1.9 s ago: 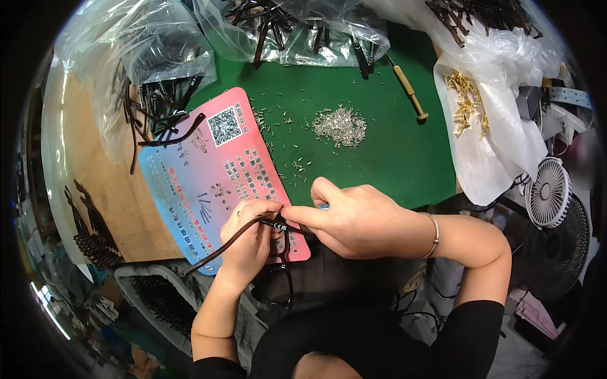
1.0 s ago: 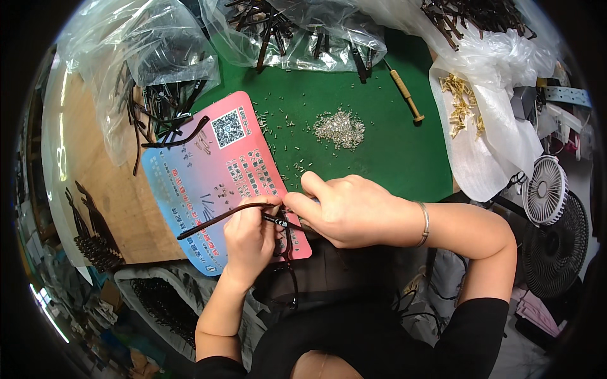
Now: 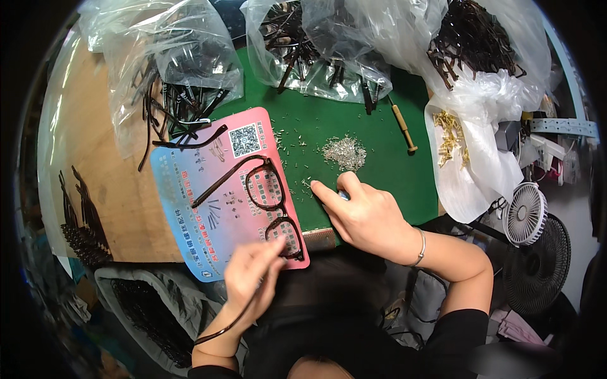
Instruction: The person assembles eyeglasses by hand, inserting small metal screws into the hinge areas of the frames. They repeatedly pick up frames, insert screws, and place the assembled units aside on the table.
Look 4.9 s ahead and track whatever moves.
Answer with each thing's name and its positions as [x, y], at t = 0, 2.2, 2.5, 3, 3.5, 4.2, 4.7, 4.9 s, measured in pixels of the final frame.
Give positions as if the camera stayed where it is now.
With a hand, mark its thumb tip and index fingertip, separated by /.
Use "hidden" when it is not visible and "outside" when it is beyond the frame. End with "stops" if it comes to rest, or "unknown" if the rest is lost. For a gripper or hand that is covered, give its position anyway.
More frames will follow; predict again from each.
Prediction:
dark brown eyeglass frame: [279, 212] [269, 195] [271, 195] [245, 208] [137, 246] [147, 245] [154, 244] [154, 244]
small electric screwdriver: [342, 196] [316, 235] [314, 236] [324, 244] [338, 224] [362, 219] [437, 113] [440, 120]
dark eyeglass temple arm: [243, 311] [261, 296] [263, 296] [296, 260] hidden hidden hidden hidden
left hand: [279, 257]/[284, 238] [287, 247]/[281, 247] [287, 247]/[281, 246] [281, 257]/[285, 252] [166, 175]/[165, 165] [165, 134]/[168, 126] [174, 134]/[173, 124] [193, 122]/[186, 116]
right hand: [337, 209]/[320, 186] [323, 251]/[307, 236] [323, 247]/[303, 234] [331, 256]/[314, 233] [338, 237]/[330, 217] [364, 234]/[355, 216] [432, 120]/[436, 116] [436, 122]/[438, 121]

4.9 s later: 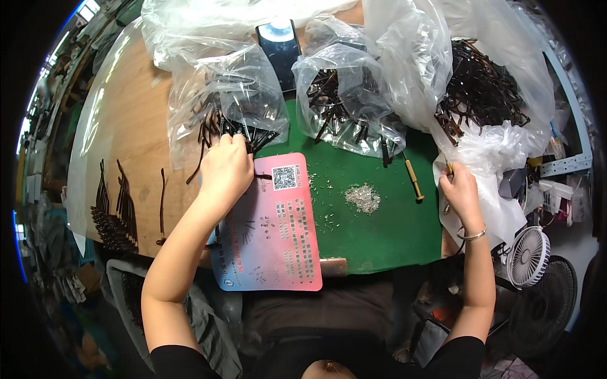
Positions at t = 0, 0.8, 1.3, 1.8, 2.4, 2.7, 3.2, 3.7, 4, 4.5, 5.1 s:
small electric screwdriver: [450, 172] [391, 252] [376, 261] [365, 266] [385, 242] [385, 242] [349, 264] [341, 261] [338, 260] [358, 257] [367, 259]
dark eyeglass temple arm: hidden [319, 279] [343, 274] [336, 293] [326, 252] [316, 260] [318, 253] [322, 252] [321, 250] [318, 252] hidden
left hand: [243, 153]/[238, 147] [319, 282]/[323, 270] [342, 278]/[349, 263] [341, 294]/[352, 282] [326, 254]/[331, 240] [316, 262]/[322, 248] [321, 257]/[324, 243] [321, 254]/[325, 240] [319, 253]/[324, 239] [319, 257]/[322, 241] [339, 274]/[344, 273]
right hand: [445, 174]/[448, 173] [368, 263]/[367, 255] [351, 261]/[353, 253] [347, 285]/[346, 265] [377, 254]/[372, 230] [376, 253]/[371, 228] [353, 274]/[345, 254] [340, 269]/[331, 255] [338, 266]/[332, 254] [362, 267]/[356, 250] [349, 268]/[352, 260]

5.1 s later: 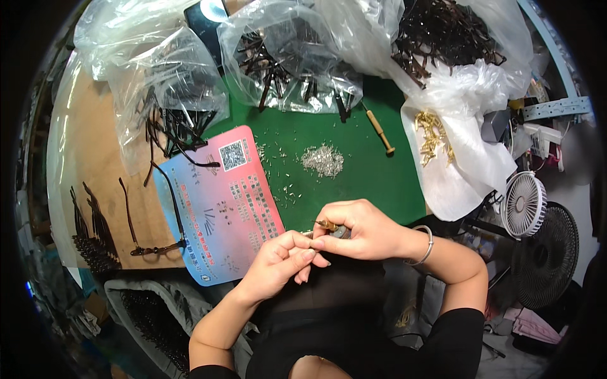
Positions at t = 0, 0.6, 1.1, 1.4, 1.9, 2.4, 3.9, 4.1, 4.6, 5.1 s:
small electric screwdriver: [337, 229] [350, 220] [408, 115] [430, 126] [343, 220] [347, 231] [342, 237] [357, 212] [358, 196] [353, 193]
dark eyeglass temple arm: hidden hidden [262, 231] [267, 234] [301, 256] [305, 258] [288, 250] [285, 237] [288, 238] [277, 240]
left hand: [311, 250]/[317, 247] [268, 101]/[266, 94] [266, 236]/[269, 228] [276, 234]/[276, 218] [308, 253]/[313, 237] [316, 254]/[321, 243] [293, 241]/[302, 224] [283, 235]/[288, 215] [290, 236]/[295, 215] [285, 228]/[293, 212]
right hand: [317, 243]/[321, 233] [336, 229]/[337, 215] [417, 122]/[422, 120] [428, 134]/[427, 126] [316, 232]/[328, 226] [319, 242]/[328, 233] [332, 251]/[324, 218] [356, 226]/[349, 199] [349, 210]/[338, 182] [349, 207]/[334, 180]

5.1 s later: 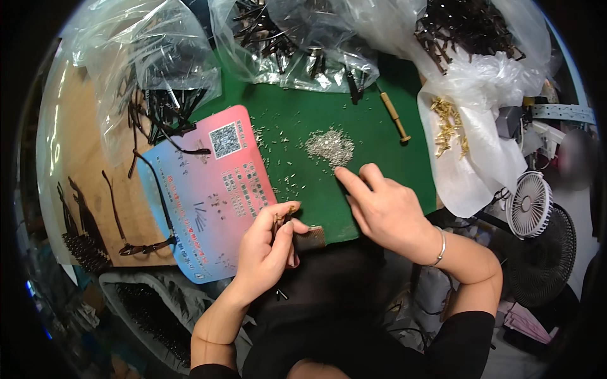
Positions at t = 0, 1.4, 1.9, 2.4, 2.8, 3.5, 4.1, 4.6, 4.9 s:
small electric screwdriver: [363, 186] [318, 221] [307, 228] [342, 201] [372, 191] [457, 88] [416, 160] [348, 249] [310, 266]
dark brown eyeglass frame: hidden hidden hidden hidden hidden hidden hidden [331, 227] [292, 260]
dark eyeglass temple arm: hidden hidden hidden hidden [258, 291] [243, 248] [262, 269] [254, 261] [257, 271]
dark eyeglass temple arm: [278, 237] [291, 220] [291, 220] [283, 255] [250, 246] [215, 181] [231, 221] [202, 218] [201, 222]
left hand: [287, 224]/[295, 205] [291, 223]/[294, 197] [290, 222]/[294, 196] [280, 221]/[292, 192] [240, 269]/[259, 198] [257, 202]/[257, 216] [254, 209]/[253, 208] [251, 207]/[246, 201] [255, 214]/[252, 207]
right hand: [358, 201]/[343, 171] [312, 228]/[302, 223] [317, 237]/[304, 216] [340, 217]/[333, 186] [366, 201]/[356, 182] [442, 88]/[446, 81] [481, 45]/[485, 44] [342, 252]/[339, 239] [306, 276]/[293, 258]

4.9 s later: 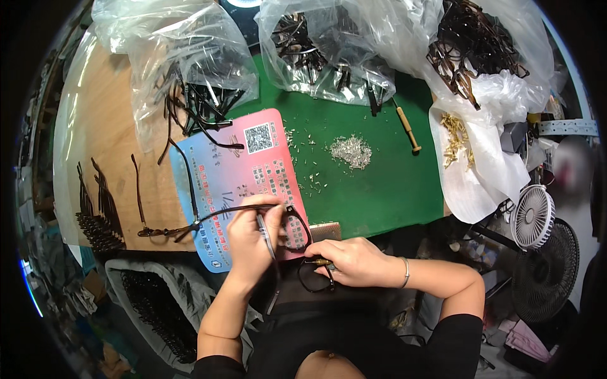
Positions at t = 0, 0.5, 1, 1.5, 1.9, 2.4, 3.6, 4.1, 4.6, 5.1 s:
small electric screwdriver: [323, 262] [329, 263] [356, 204] [353, 204] [346, 216] [335, 214] [326, 207] [328, 210] [349, 190] [347, 193]
dark brown eyeglass frame: [307, 253] [305, 255] [301, 262] [300, 259] [294, 259] [295, 260] [295, 261] [298, 253] [287, 206] [283, 197]
dark eyeglass temple arm: [274, 261] [301, 253] [295, 251] [296, 251] [290, 255] [293, 257] [294, 258] [293, 246] [226, 256] [294, 298]
dark eyeglass temple arm: [226, 210] [251, 220] [259, 241] [265, 246] [246, 213] [246, 228] [246, 208] [239, 231] [241, 170] [241, 169]
left hand: [278, 207]/[275, 201] [289, 208]/[290, 203] [283, 219]/[290, 204] [286, 221]/[292, 206] [286, 216]/[294, 203] [284, 220]/[293, 203] [289, 208]/[290, 201] [278, 197]/[281, 189] [252, 210]/[256, 191] [296, 256]/[300, 248]
right hand: [319, 271]/[308, 252] [329, 273]/[313, 255] [347, 220]/[334, 195] [344, 220]/[331, 190] [337, 230]/[315, 212] [325, 229]/[308, 213] [326, 220]/[316, 207] [337, 219]/[326, 195] [341, 207]/[329, 181] [341, 207]/[324, 178]

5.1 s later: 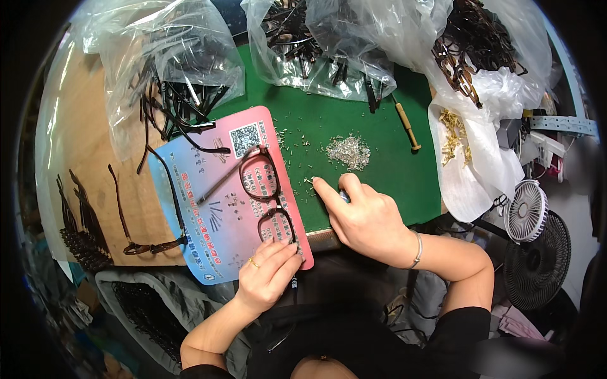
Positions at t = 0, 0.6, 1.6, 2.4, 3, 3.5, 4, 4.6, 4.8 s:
small electric screwdriver: [343, 196] [348, 200] [330, 241] [319, 236] [341, 223] [349, 220] [354, 221] [437, 118] [453, 126]
dark brown eyeglass frame: [274, 202] [274, 200] [274, 198] [277, 197] [108, 295] [143, 254] stops
dark eyeglass temple arm: [294, 308] [260, 277] [272, 306] [265, 305] [185, 323] [174, 183] hidden hidden hidden
dark eyeglass temple arm: [228, 175] [204, 149] [197, 147] [200, 147] [145, 183] [113, 210] stops
dark eyeglass temple arm: hidden hidden hidden hidden hidden hidden hidden [200, 148] [184, 191]
left hand: [293, 263]/[296, 255] [296, 251]/[293, 249] [285, 248]/[285, 248] [289, 248]/[285, 248] [249, 318]/[242, 315] [184, 229]/[174, 226] [177, 130]/[159, 109] [200, 158]/[187, 126] [190, 177]/[190, 130]
right hand: [337, 211]/[319, 182] [338, 216]/[319, 197] [326, 257]/[309, 245] [324, 249]/[306, 234] [343, 235]/[332, 212] [346, 230]/[338, 207] [348, 233]/[343, 210] [441, 127]/[446, 123] [449, 129]/[454, 128]

